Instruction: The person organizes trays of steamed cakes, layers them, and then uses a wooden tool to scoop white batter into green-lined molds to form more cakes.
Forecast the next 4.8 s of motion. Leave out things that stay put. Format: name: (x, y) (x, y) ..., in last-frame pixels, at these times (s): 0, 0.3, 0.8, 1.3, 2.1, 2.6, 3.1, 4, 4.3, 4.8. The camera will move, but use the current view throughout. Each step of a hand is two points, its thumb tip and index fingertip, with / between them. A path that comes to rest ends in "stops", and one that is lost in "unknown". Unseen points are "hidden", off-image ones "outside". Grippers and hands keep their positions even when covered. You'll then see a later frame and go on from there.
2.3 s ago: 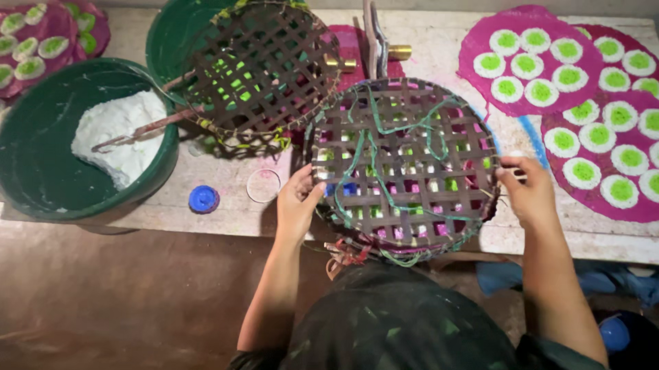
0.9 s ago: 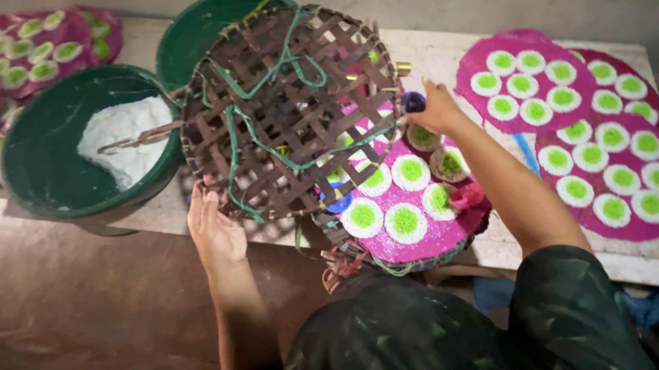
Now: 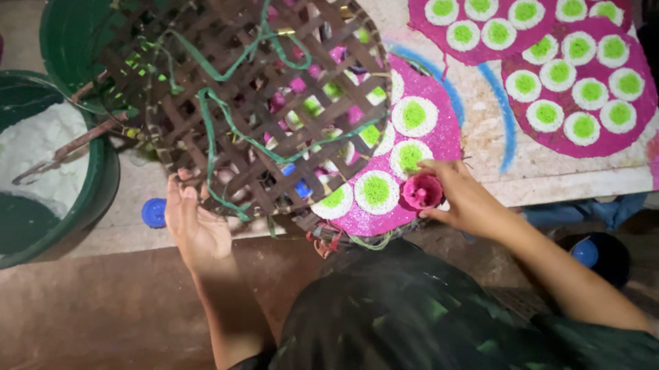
woven bamboo tray with teal strings: (268, 95) (336, 110) (360, 143) (361, 147) (326, 168) (326, 168) (326, 168) (326, 168) hidden hidden
pink mat with eight cakes: (482, 15) (482, 15) (482, 15) (482, 15) (482, 15) (486, 13) (505, 1) (432, 61) (346, 133) (338, 130)
small blue cup: (155, 213) (155, 213) (155, 213) (155, 213) (155, 213) (155, 213) (155, 213) (155, 213) (155, 213) (174, 182)
left hand: (192, 191)/(180, 169) (237, 183)/(220, 159) (292, 206)/(268, 188) (287, 207)/(264, 188) (464, 52)/(458, 34) (415, 40)/(397, 30) (422, 29)/(406, 16) (283, 83)/(274, 74) (258, 180)/(244, 168) (193, 178)/(146, 174)
right hand: (423, 217)/(421, 160) (453, 144)/(452, 108) (453, 154)/(457, 128) (452, 155)/(466, 138) (572, 6)/(571, 3) outside outside outside (410, 35)/(410, 36) (469, 42)/(466, 37)

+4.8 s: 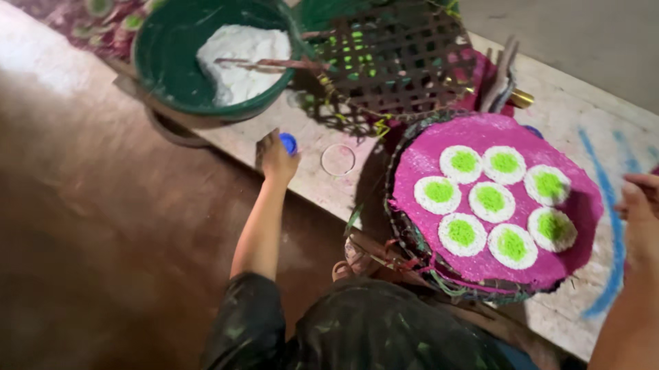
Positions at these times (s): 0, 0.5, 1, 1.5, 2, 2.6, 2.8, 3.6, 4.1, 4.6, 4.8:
woven bamboo tray with yellow strings: (396, 57) (396, 57) (396, 57) (396, 57) (396, 57) (385, 48) (439, 34) (462, 194) (412, 179) stops
small blue cup: (286, 144) (444, 177) (496, 243) (506, 256) (515, 133) (523, 144) stops
small dark purple cup: hidden hidden (421, 155) (409, 155) (403, 148) (403, 148) (403, 148) (403, 148) hidden hidden hidden
small translucent magenta cup: hidden hidden (491, 239) (494, 257) (494, 257) (494, 257) (494, 257) hidden hidden hidden hidden
left hand: (301, 150)/(272, 125) (434, 205)/(447, 125) (426, 180)/(421, 103) (416, 173)/(399, 107) (375, 144)/(361, 117) (350, 92)/(348, 84) (366, 91)/(367, 82) (388, 214)/(377, 179) (447, 249)/(430, 215) outside/(658, 233) outside/(645, 221)
right hand: (620, 186)/(619, 180) (436, 210)/(456, 152) (489, 261)/(501, 214) (502, 273)/(514, 225) (504, 144)/(540, 111) (511, 147)/(519, 126) (559, 141)/(573, 117) (536, 263)/(566, 241) (639, 292)/(653, 276) outside outside

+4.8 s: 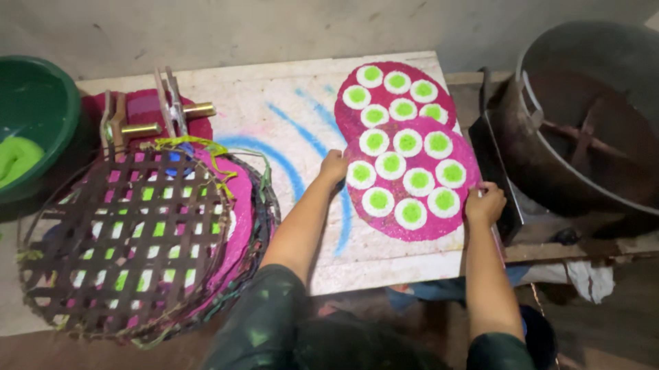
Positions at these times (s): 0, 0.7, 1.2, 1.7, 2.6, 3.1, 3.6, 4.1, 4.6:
pink mat with ten cakes: (410, 177) (394, 156) (105, 222) (98, 252) (134, 216) (134, 216) (134, 216) (134, 216) hidden
dark red mat with nine cakes: (393, 97) (393, 97) (393, 97) (393, 97) (396, 122) (389, 126) (335, 88) (115, 202) (115, 214)
left hand: (349, 149)/(340, 148) (329, 118)/(333, 108) outside outside (347, 149)/(341, 137) (344, 130)/(339, 120) (232, 94)/(226, 65) outside outside/(63, 357)
right hand: (475, 182)/(481, 182) (463, 123)/(463, 127) (211, 114)/(215, 114) (201, 153)/(205, 152) (452, 107)/(456, 104) (439, 91)/(442, 91) (395, 31)/(397, 28) (149, 119)/(153, 122) (208, 154)/(222, 167)

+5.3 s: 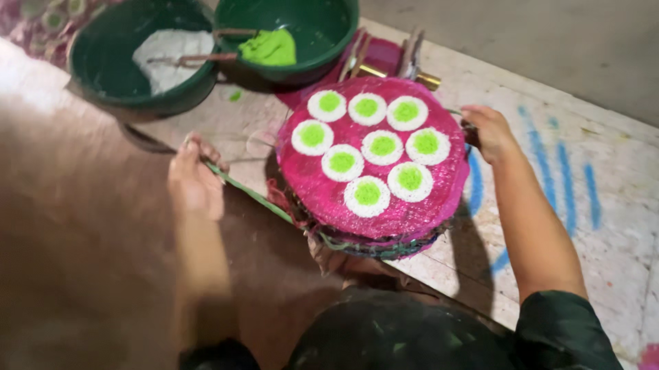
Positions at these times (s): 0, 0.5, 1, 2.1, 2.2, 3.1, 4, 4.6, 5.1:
dark red mat with nine cakes: (373, 154) (403, 155) outside outside outside outside outside hidden hidden
stack of woven cake trays with green string handles: (369, 195) (410, 191) outside outside outside outside outside hidden hidden
left hand: (194, 148)/(203, 145) (301, 65)/(314, 51) outside outside outside (541, 277)/(524, 262) (578, 292)/(569, 277) (619, 315)/(610, 301) (613, 315)/(605, 299)
right hand: (468, 114)/(464, 109) (543, 144)/(546, 126) outside outside outside outside outside outside outside

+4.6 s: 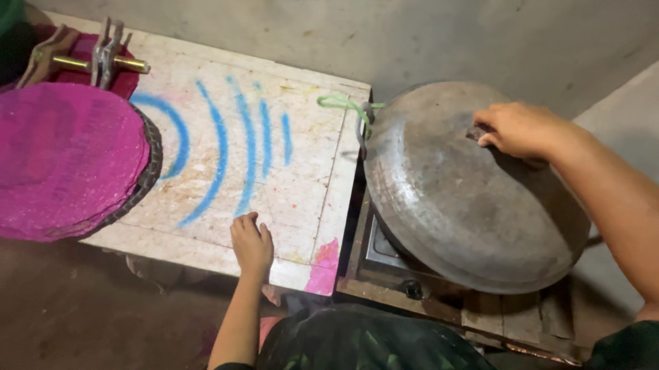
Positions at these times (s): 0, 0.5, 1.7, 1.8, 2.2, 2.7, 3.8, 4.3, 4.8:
tray stacked with empty pink mats: (70, 161) (70, 161) (32, 157) (40, 164) outside (72, 117) outside stops
green basin of green dough: (10, 36) (10, 36) (10, 36) (10, 36) (10, 36) (10, 36) (10, 36) (10, 36) outside
left hand: (263, 225)/(255, 214) (259, 226)/(249, 214) outside outside outside outside outside outside outside
right hand: (480, 142)/(478, 127) (478, 142)/(478, 120) (82, 167)/(103, 163) (74, 167)/(83, 170) (15, 138)/outside (42, 187)/(62, 174) outside outside outside

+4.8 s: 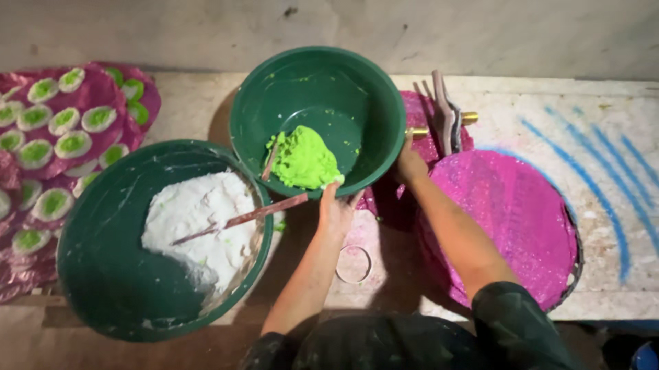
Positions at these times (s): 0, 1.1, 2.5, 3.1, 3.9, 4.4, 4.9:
bunch of empty dark red mats: (417, 149) (366, 160) (422, 84) (480, 240) (500, 216) (485, 224) (481, 228)
green basin of green dough: (317, 121) (279, 101) (229, 115) (283, 106) stops
left hand: (335, 180)/(342, 176) (288, 149)/(314, 144) (290, 161)/(298, 157) (429, 246)/(420, 228) (454, 235)/(433, 198) (426, 240)/(403, 218) (426, 248)/(400, 225)
right hand: (393, 161)/(415, 126) (362, 124)/(351, 118) (567, 78)/(574, 24) (546, 254)/(576, 238) (563, 224)/(575, 209) (557, 243)/(569, 219) (538, 246)/(574, 236)

